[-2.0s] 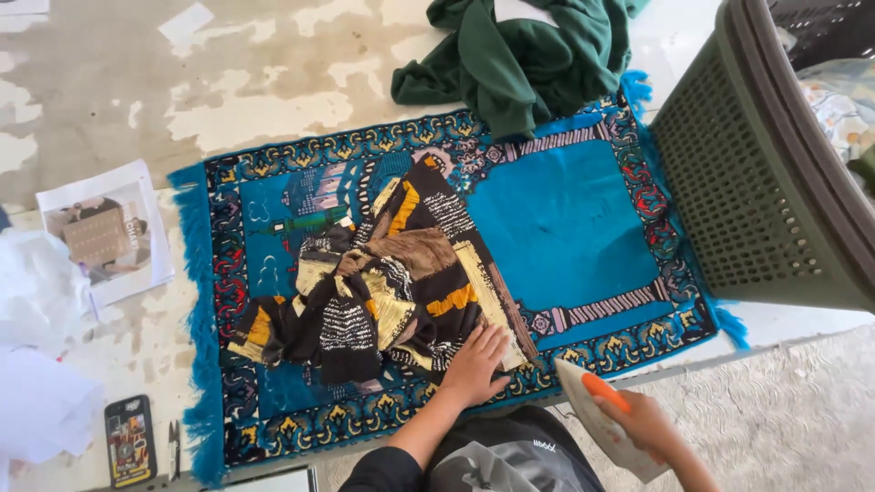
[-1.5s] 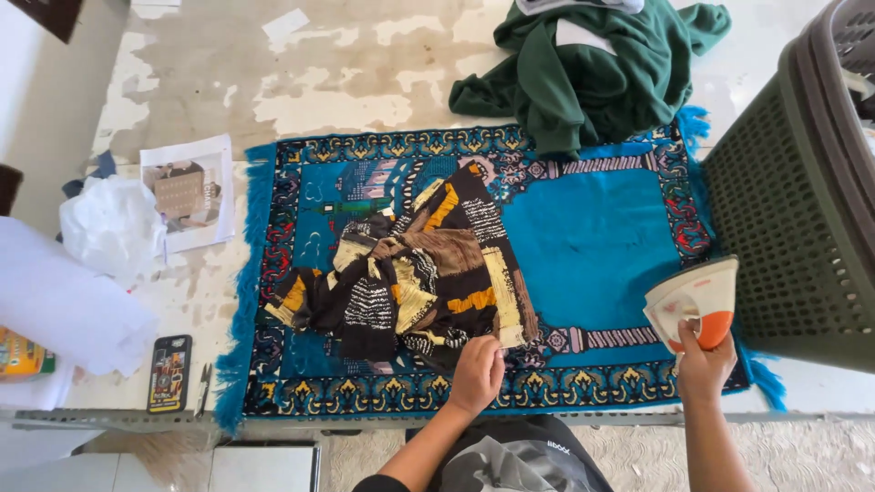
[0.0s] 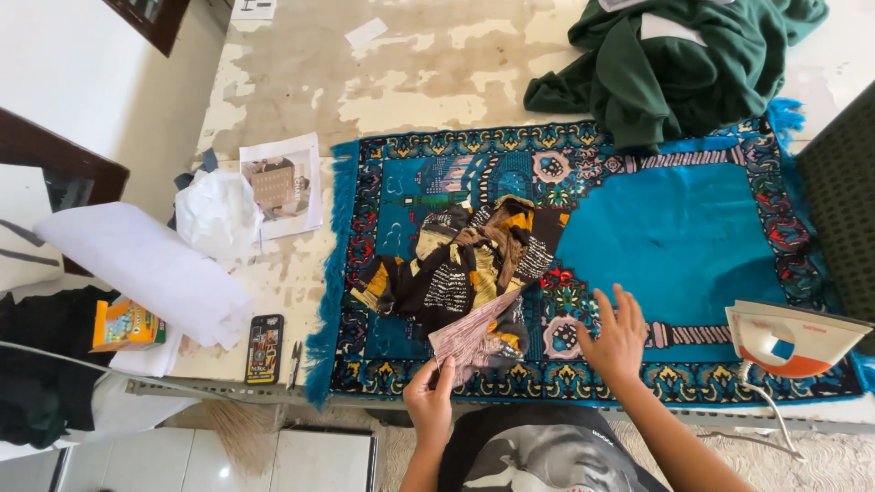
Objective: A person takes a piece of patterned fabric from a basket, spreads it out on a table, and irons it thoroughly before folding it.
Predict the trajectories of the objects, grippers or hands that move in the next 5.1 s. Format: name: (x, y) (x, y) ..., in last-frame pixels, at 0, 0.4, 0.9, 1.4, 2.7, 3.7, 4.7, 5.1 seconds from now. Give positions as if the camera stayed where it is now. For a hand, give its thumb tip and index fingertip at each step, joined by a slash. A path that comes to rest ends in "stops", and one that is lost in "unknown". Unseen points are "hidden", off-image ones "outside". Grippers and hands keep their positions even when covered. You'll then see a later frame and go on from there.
brown, black and yellow patterned garment: (465, 284) (467, 296) (440, 321) (424, 103) (513, 231) stops
left hand: (452, 363)/(459, 370) (452, 417)/(458, 405) (349, 334)/(351, 335) (217, 103)/(234, 126) (430, 371)/(436, 362) (419, 357)/(410, 362) stops
right hand: (578, 325)/(595, 293) (541, 317)/(519, 313) (560, 377)/(558, 371) (622, 64)/(637, 49) (629, 336)/(609, 327) (632, 322)/(642, 321) (542, 353)/(535, 331) (545, 341)/(553, 342)

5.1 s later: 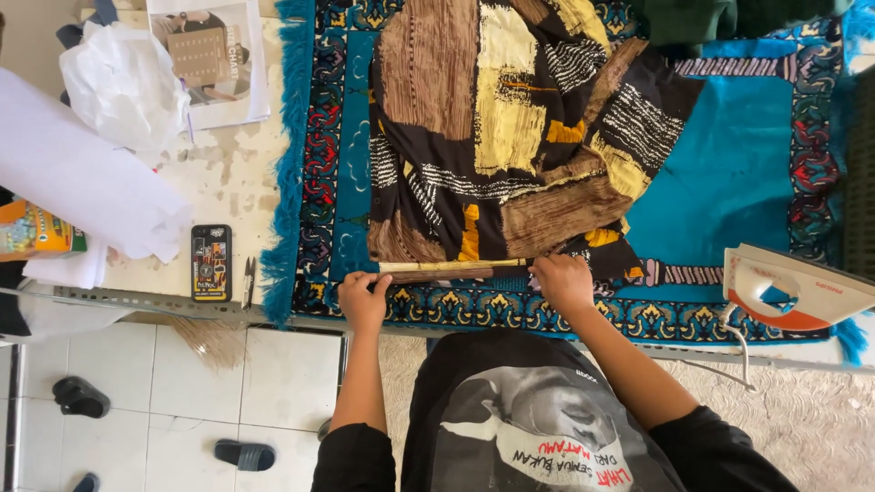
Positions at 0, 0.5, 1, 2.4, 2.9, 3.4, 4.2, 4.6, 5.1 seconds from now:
left hand: (387, 276)/(377, 279) (387, 270)/(380, 277) (386, 274)/(380, 276) (506, 303)/(507, 269) (508, 306)/(506, 270) (507, 305)/(506, 270) (506, 307)/(503, 270) (505, 306)/(508, 269) (433, 275)/(422, 246)
right hand: (531, 267)/(539, 268) (532, 264)/(539, 263) (535, 260)/(532, 263) (534, 287)/(529, 264) (553, 300)/(557, 257) (630, 256)/(641, 233) (630, 241)/(641, 248) (591, 256)/(601, 239) (576, 273)/(600, 243)

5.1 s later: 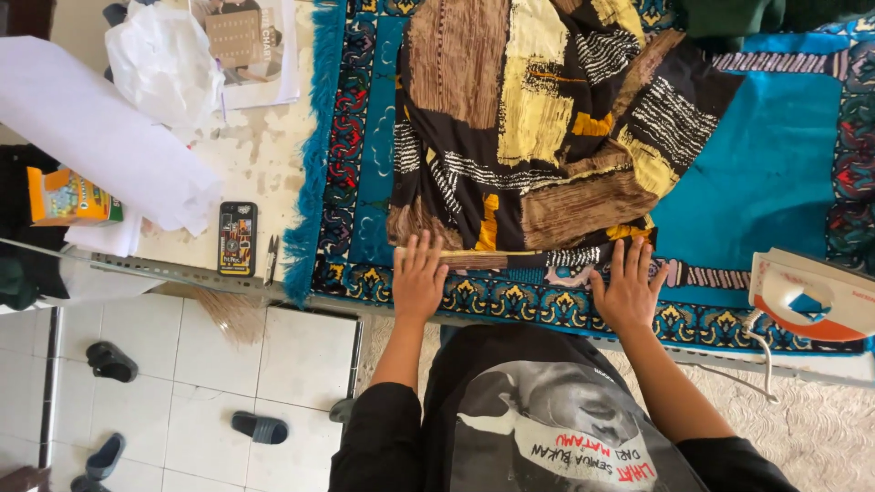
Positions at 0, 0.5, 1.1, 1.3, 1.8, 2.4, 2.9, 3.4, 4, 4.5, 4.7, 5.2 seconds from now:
left hand: (448, 265)/(440, 236) (413, 262)/(402, 264) (409, 247)/(392, 261) (406, 246)/(394, 258) (458, 277)/(436, 253) (507, 299)/(507, 264) (440, 272)/(431, 245) (413, 258)/(398, 254) (408, 252)/(396, 261) (400, 252)/(394, 260) (407, 252)/(410, 262) (501, 297)/(510, 277)
right hand: (593, 271)/(620, 243) (593, 272)/(621, 242) (596, 274)/(630, 243) (597, 273)/(631, 242) (594, 273)/(629, 242) (594, 273)/(629, 242) (594, 273)/(629, 243) (594, 274)/(629, 243) (597, 276)/(638, 246) (597, 275)/(639, 246) (596, 275)/(615, 242) (587, 274)/(603, 243)

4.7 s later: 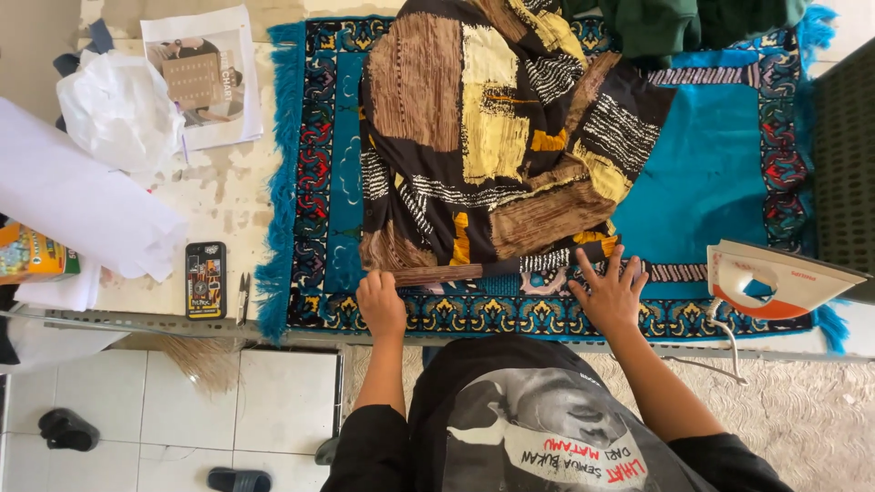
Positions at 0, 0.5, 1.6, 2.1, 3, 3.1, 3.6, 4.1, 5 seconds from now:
left hand: (385, 277)/(389, 286) (482, 312)/(488, 291) (496, 307)/(498, 273) (488, 305)/(485, 272) (508, 315)/(498, 273) stops
right hand: (570, 281)/(583, 247) (561, 281)/(572, 250) (518, 298)/(522, 261) (520, 305)/(523, 269) (535, 300)/(540, 262) (552, 290)/(563, 254) (590, 265)/(592, 237) (602, 249)/(616, 248) (598, 257)/(612, 256)

